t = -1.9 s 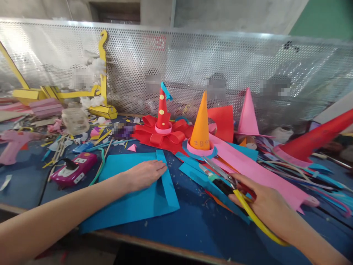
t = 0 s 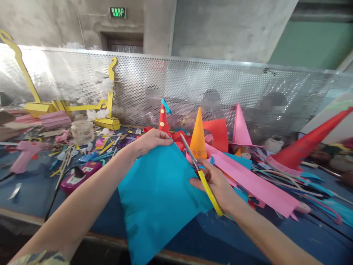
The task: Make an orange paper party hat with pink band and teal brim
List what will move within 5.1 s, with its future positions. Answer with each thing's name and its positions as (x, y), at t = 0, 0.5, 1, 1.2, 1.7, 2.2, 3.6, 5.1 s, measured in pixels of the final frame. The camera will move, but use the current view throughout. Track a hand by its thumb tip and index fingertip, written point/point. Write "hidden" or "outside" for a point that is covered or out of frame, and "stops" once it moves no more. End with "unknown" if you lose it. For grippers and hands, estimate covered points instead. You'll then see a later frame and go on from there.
scissors with yellow and red handles: (200, 173) (217, 175) (233, 144) (215, 147) (221, 193) (219, 185) (206, 173) (195, 195)
narrow teal paper strip: (188, 171) (185, 162) (194, 114) (190, 116) (163, 121) (149, 113) (158, 124) (166, 124)
large teal paper sheet: (160, 195) (161, 190) (172, 143) (164, 132) (132, 133) (116, 126) (131, 132) (132, 132)
left hand: (176, 144)/(173, 146) (171, 133)/(168, 136) (219, 184)/(215, 175) (193, 145)/(192, 148) (166, 144)/(161, 144) (154, 140)/(147, 139) (160, 144)/(159, 145) (173, 150)/(171, 153)
right hand: (188, 180)/(189, 166) (201, 182)/(203, 168) (210, 150)/(218, 133) (200, 151)/(203, 136) (225, 196)/(213, 184) (221, 185)/(214, 177) (213, 172)/(193, 172) (204, 192)/(177, 190)

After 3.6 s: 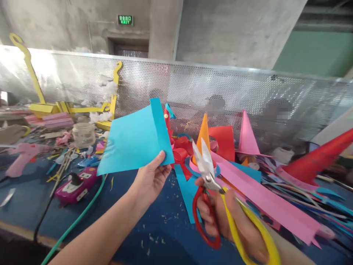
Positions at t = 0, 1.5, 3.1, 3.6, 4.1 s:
scissors with yellow and red handles: (215, 188) (204, 216) hidden hidden (216, 223)
narrow teal paper strip: (162, 131) (171, 131) (181, 133) (187, 135) (192, 138)
large teal paper sheet: (133, 140) (139, 142) (144, 145) stops
left hand: (164, 153)/(162, 153) (178, 161)/(175, 164) (192, 170)/(187, 181) (194, 172)/(189, 186) (200, 177)/(193, 191)
right hand: (224, 190)/(199, 186) (214, 214)/(182, 207) unknown

